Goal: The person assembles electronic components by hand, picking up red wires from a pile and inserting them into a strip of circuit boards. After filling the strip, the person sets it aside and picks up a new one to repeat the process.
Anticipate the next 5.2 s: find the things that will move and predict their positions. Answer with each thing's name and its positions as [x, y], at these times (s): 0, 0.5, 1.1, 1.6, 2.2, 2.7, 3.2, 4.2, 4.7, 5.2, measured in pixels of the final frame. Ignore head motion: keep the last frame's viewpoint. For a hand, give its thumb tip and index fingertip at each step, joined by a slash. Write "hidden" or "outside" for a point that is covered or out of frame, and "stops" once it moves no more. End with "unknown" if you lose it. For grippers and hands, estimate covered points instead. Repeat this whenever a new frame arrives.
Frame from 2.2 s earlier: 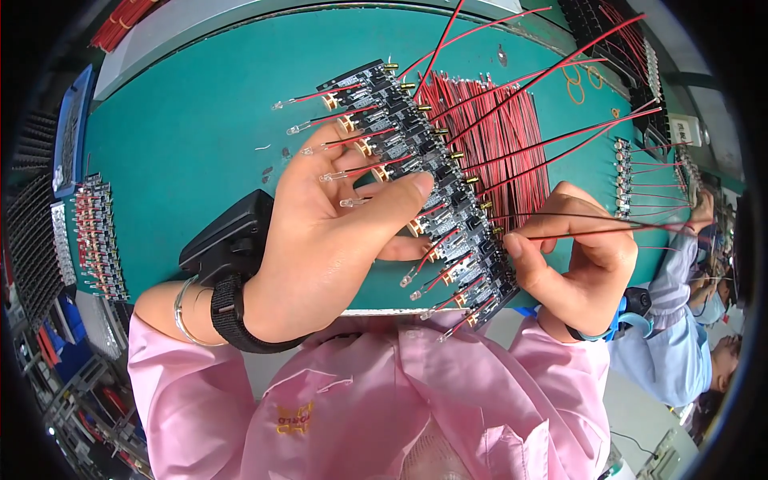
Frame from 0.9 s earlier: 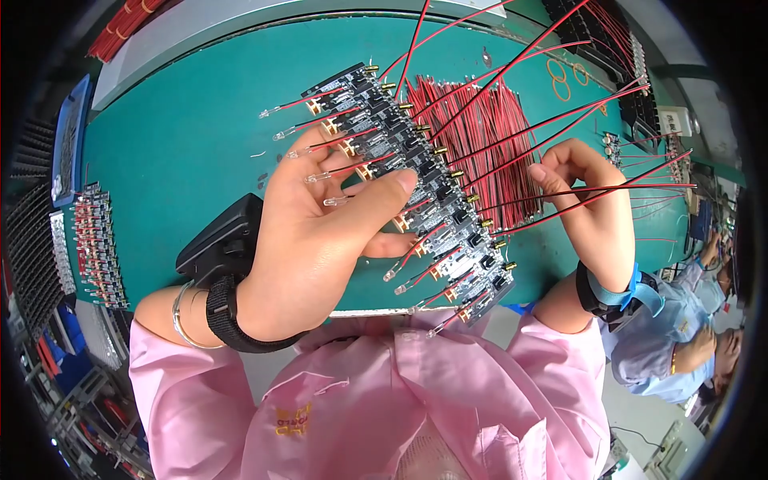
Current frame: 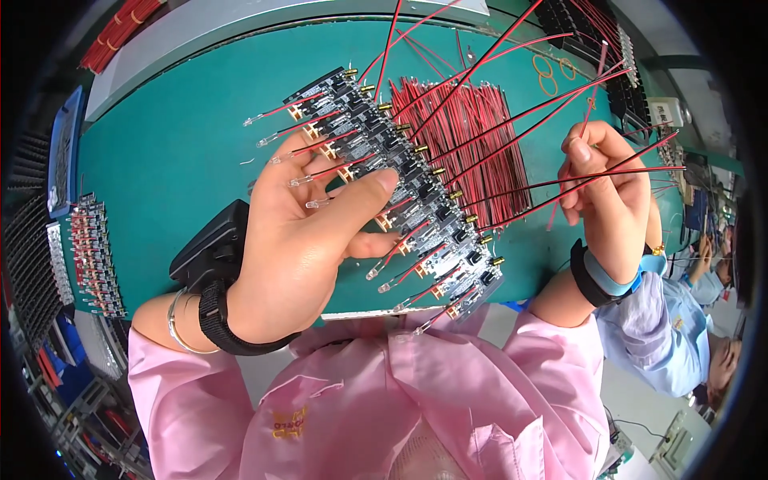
circuit board strip with LEDs: [405, 193] [402, 192] [400, 188] [400, 185] [400, 183] stops
red and black wire: [583, 184] [578, 179] [574, 165] [574, 161] [577, 158] [579, 156] [578, 154] [575, 149] stops
red and black wire: [580, 142] [601, 176] [581, 171] [586, 180] [599, 200] [600, 205] [604, 214] [523, 187] [547, 174] [545, 173]
right hand: [572, 144]/[567, 151] [586, 187]/[579, 184] [508, 236]/[530, 229] [501, 237]/[519, 232] [511, 233]/[531, 231] [510, 232]/[530, 237] [510, 226]/[530, 238] [527, 146]/[523, 158] [494, 180]/[513, 185] [515, 180]/[530, 182]

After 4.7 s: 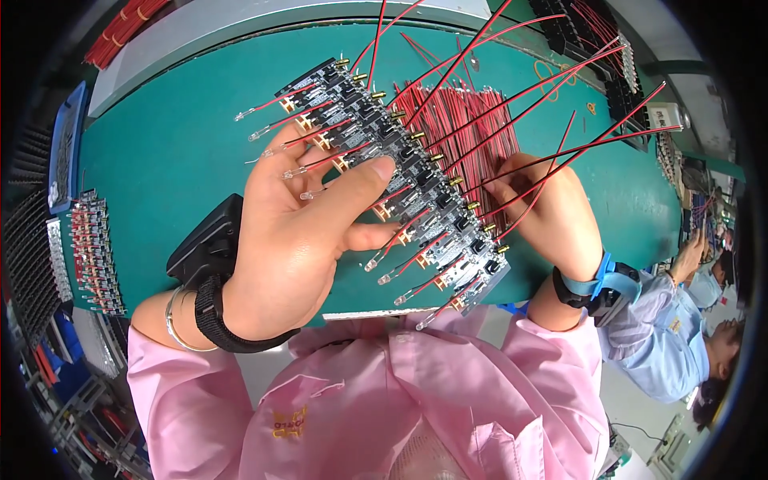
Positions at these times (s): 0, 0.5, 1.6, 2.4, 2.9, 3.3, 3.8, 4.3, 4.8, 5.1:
circuit board strip with LEDs: [400, 182] [397, 181] [394, 175] [394, 172] [392, 170] [392, 171] [393, 169] [393, 171] [398, 172] [386, 174]
red and black wire: [577, 154] [574, 150] [573, 138] [568, 125] [560, 123] [563, 123] [566, 124] [565, 124] [569, 133] [558, 118]
red and black wire: hidden [519, 179] [582, 150] [600, 151] [624, 244] [611, 209] [615, 214] [615, 232] [603, 228] [594, 208]
left hand: [380, 165]/[369, 122] [378, 167]/[368, 124] [370, 159]/[364, 121] [373, 151]/[368, 118] stops
right hand: [493, 184]/[512, 188] [514, 184]/[528, 186] [572, 156]/[573, 154] [598, 144]/[598, 144] [556, 235]/[580, 224] [513, 232]/[531, 227] [517, 235]/[533, 231] [518, 242]/[532, 231] [517, 247]/[532, 233] [502, 272]/[502, 248]

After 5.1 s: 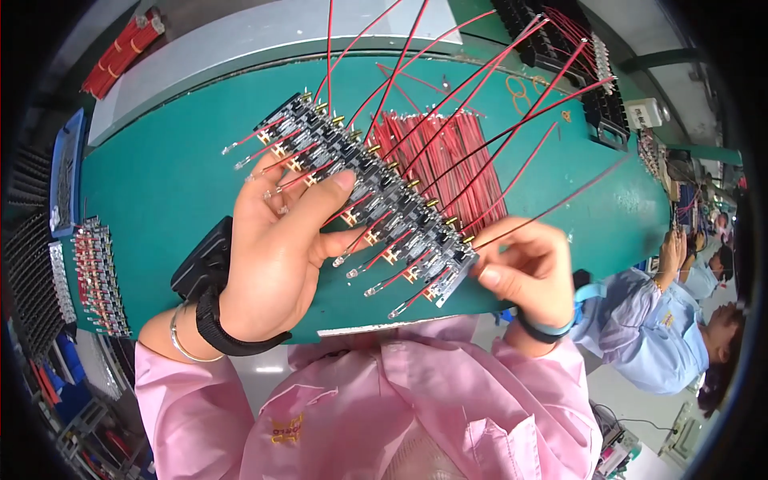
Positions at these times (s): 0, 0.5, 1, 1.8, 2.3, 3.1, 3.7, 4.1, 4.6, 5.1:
circuit board strip with LEDs: [367, 192] [384, 200] [513, 165] [577, 178] [576, 174] [571, 169] stops
circuit board strip with LEDs: [102, 277] [102, 277] [102, 277] [102, 277] [102, 277] [102, 277] [102, 277] [102, 277] [122, 260] [124, 255]
red and black wire: [521, 125] [522, 144] [597, 172] [617, 195] [617, 186] [609, 193] [609, 198] hidden hidden hidden
red and black wire: [516, 178] [514, 191] [585, 208] [611, 218] [608, 208] [604, 211] [596, 208] hidden hidden hidden
red and black wire: [558, 205] [561, 203] [613, 219] [627, 227] [622, 213] [614, 220] [612, 221] hidden hidden hidden
left hand: [342, 174]/[340, 146] [370, 192]/[365, 160] [357, 198]/[365, 190] [374, 186]/[379, 201] [384, 198]/[389, 215] [211, 138]/[212, 174] [188, 157]/[200, 158] [114, 277]/[123, 288] [140, 312]/[129, 319] [130, 310]/[132, 308]
right hand: [477, 274]/[476, 253] [479, 274]/[475, 278] [554, 261]/[546, 261] [591, 235]/[586, 234] [597, 236]/[586, 230] [593, 252]/[573, 234] [594, 259]/[569, 236] [601, 254]/[580, 231] [599, 243]/[590, 223] [596, 241]/[587, 217]

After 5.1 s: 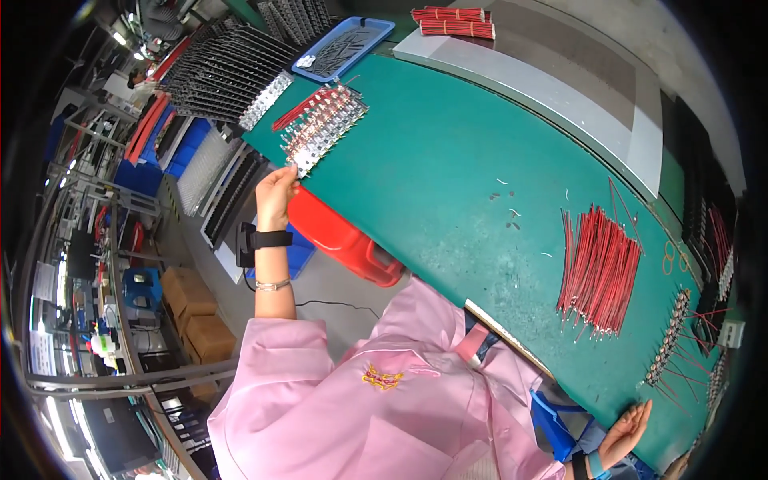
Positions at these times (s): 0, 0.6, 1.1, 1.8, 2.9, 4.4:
circuit board strip with LEDs: [330, 133] [364, 119] [567, 186] [591, 235] [559, 253] [547, 252]
left hand: [295, 168]/[295, 170] [334, 163]/[336, 165] [513, 222]/[514, 226] [542, 280]/[548, 269] [556, 254]/[569, 246] [545, 258]/[547, 247]
right hand: [645, 417]/[650, 396] [603, 377]/[604, 360] [525, 276]/[521, 267] [557, 309]/[557, 303] [629, 303]/[629, 307] [570, 286]/[572, 280]

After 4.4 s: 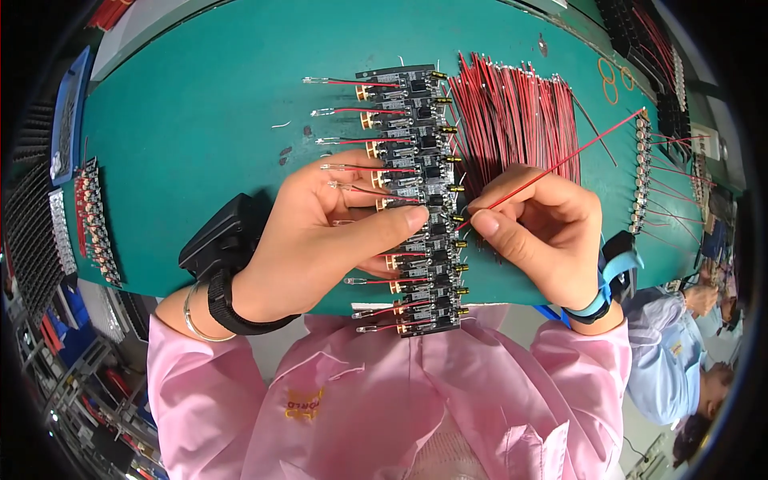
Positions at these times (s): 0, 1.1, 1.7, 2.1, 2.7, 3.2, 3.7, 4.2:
circuit board strip with LEDs: [416, 198] [440, 237] [440, 240] [443, 240] [446, 241] [442, 239] [419, 233] [414, 240]
red and black wire: [552, 168] [600, 182] [595, 180] [589, 180] [589, 210] [587, 206] [594, 220] [633, 272]
left hand: [417, 214]/[413, 176] [437, 277]/[446, 216] [438, 278]/[446, 213] [437, 278]/[446, 215] [439, 277]/[447, 212] [436, 277]/[445, 207] [420, 272]/[429, 215] [412, 264]/[421, 209]
right hand: [483, 228]/[484, 218] [504, 173]/[513, 157] [505, 173]/[519, 160] [504, 171]/[520, 163] [502, 173]/[519, 172] [505, 172]/[518, 172] [615, 220]/[613, 196] [635, 315]/[637, 280]

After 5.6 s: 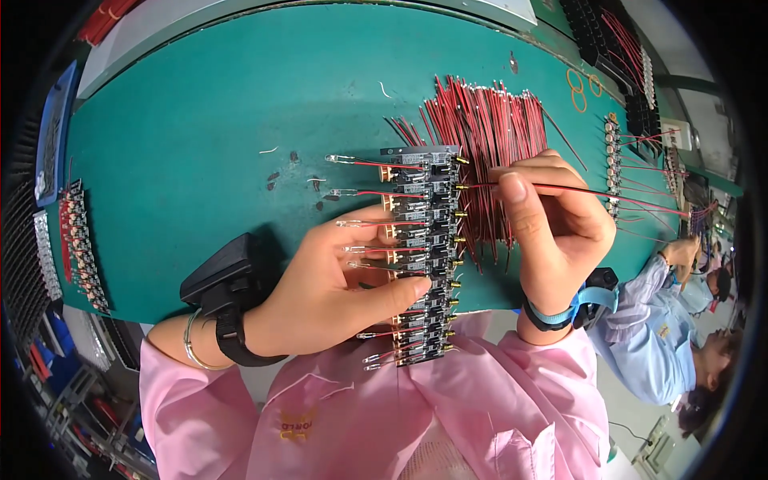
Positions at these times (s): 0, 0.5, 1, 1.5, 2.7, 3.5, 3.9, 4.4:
red and black wire: [578, 190] [572, 219] [567, 250] [564, 254] [505, 185] [539, 150] [533, 138] [540, 136]
red and black wire: [565, 138] [565, 138] [565, 138] [565, 138] [565, 138] [569, 129] [548, 218] [614, 222]
left hand: [423, 290]/[426, 223] [425, 294]/[428, 230] [427, 291]/[430, 231] [426, 295]/[432, 231] [419, 276]/[424, 231] [418, 267]/[421, 229] [415, 260]/[416, 221] [415, 261]/[417, 219]
right hand: [494, 189]/[500, 176] [483, 190]/[499, 179] [489, 187]/[502, 187] [489, 186]/[506, 193] [576, 165]/[576, 165] [586, 160]/[587, 150] [551, 229]/[544, 204] [623, 244]/[609, 218]

